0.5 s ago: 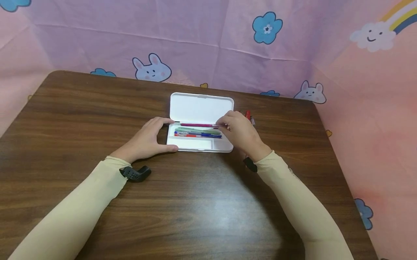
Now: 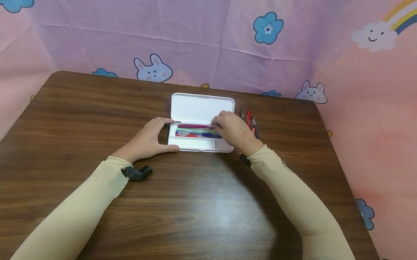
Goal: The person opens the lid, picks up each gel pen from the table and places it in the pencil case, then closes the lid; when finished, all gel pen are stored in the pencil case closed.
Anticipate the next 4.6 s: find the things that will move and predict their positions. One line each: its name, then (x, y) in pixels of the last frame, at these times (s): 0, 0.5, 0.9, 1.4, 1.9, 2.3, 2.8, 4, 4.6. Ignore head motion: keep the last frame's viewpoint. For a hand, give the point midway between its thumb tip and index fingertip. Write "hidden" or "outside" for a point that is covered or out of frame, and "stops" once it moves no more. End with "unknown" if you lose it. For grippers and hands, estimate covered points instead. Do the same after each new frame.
dark gray gel pen: (255, 130) (255, 130) (255, 130) (255, 130) (258, 135) (261, 134) (267, 132) (260, 121) (227, 114)
right hand: (206, 127) (208, 128) (209, 129) (242, 128) (254, 142) (258, 143) (270, 142) (268, 130) (239, 122)

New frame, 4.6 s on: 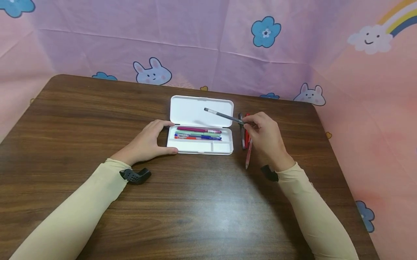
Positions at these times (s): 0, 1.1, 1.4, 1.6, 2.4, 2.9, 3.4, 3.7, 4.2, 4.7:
dark gray gel pen: (225, 116) (198, 135) (199, 136) (199, 136) stops
coral pink gel pen: (249, 152) (249, 152) (249, 152) (249, 152) (249, 152) (249, 152) (249, 152) (249, 152) (251, 148) (260, 142)
right hand: (238, 124) (211, 135) (210, 137) (210, 138) (210, 138) (212, 130) (240, 118) (250, 134) (244, 149) (261, 151)

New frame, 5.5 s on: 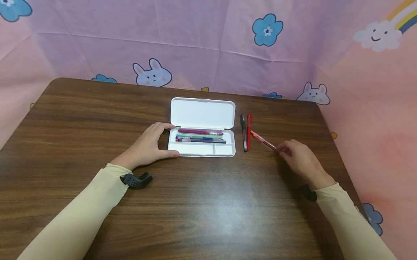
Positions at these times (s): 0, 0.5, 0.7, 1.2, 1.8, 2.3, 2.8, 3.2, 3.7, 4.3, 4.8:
coral pink gel pen: (265, 142) (268, 137) (264, 135) (242, 132) (208, 136) (197, 139) stops
right hand: (273, 152) (276, 146) (273, 143) (252, 140) (220, 140) (207, 140) (209, 139) (218, 129) (244, 122) (243, 134) (250, 135)

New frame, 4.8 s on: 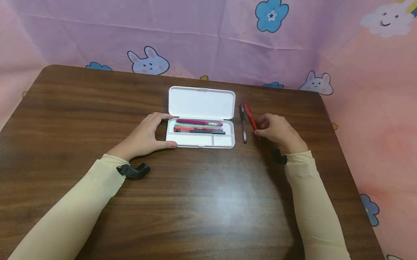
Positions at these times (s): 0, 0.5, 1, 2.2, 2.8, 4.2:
red gel pen: (251, 119) (254, 118) (254, 112) (228, 109) (207, 121) (195, 125)
right hand: (250, 127) (255, 127) (259, 120) (237, 116) (218, 125) (206, 123)

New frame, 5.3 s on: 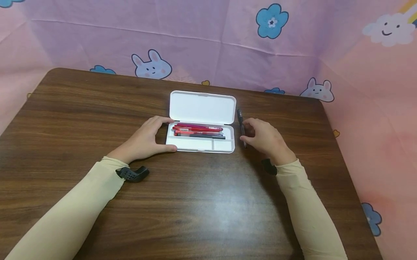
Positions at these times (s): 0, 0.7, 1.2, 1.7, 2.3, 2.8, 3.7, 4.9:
clear gel pen with black cap: (242, 128) (248, 125) (251, 124) (255, 111) (250, 105) (235, 111) (198, 123) (196, 126)
right hand: (236, 132) (249, 132) (257, 129) (265, 120) (262, 113) (249, 116) (211, 125) (205, 126)

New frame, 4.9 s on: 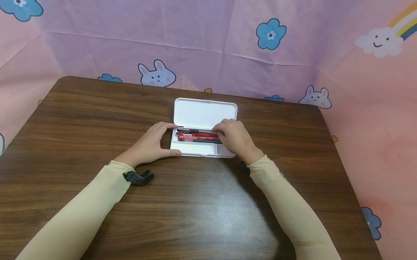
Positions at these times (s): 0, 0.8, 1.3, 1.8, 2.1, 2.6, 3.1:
white pencil case with hinged lid: (205, 128) (205, 128) (205, 128) (204, 128) (205, 136) (204, 142) (205, 142)
left hand: (173, 139) (171, 135) (164, 118) (169, 124) (168, 126) (172, 132) (175, 136)
right hand: (208, 131) (230, 121) (229, 128) (228, 132) (228, 134) (229, 140) (225, 139)

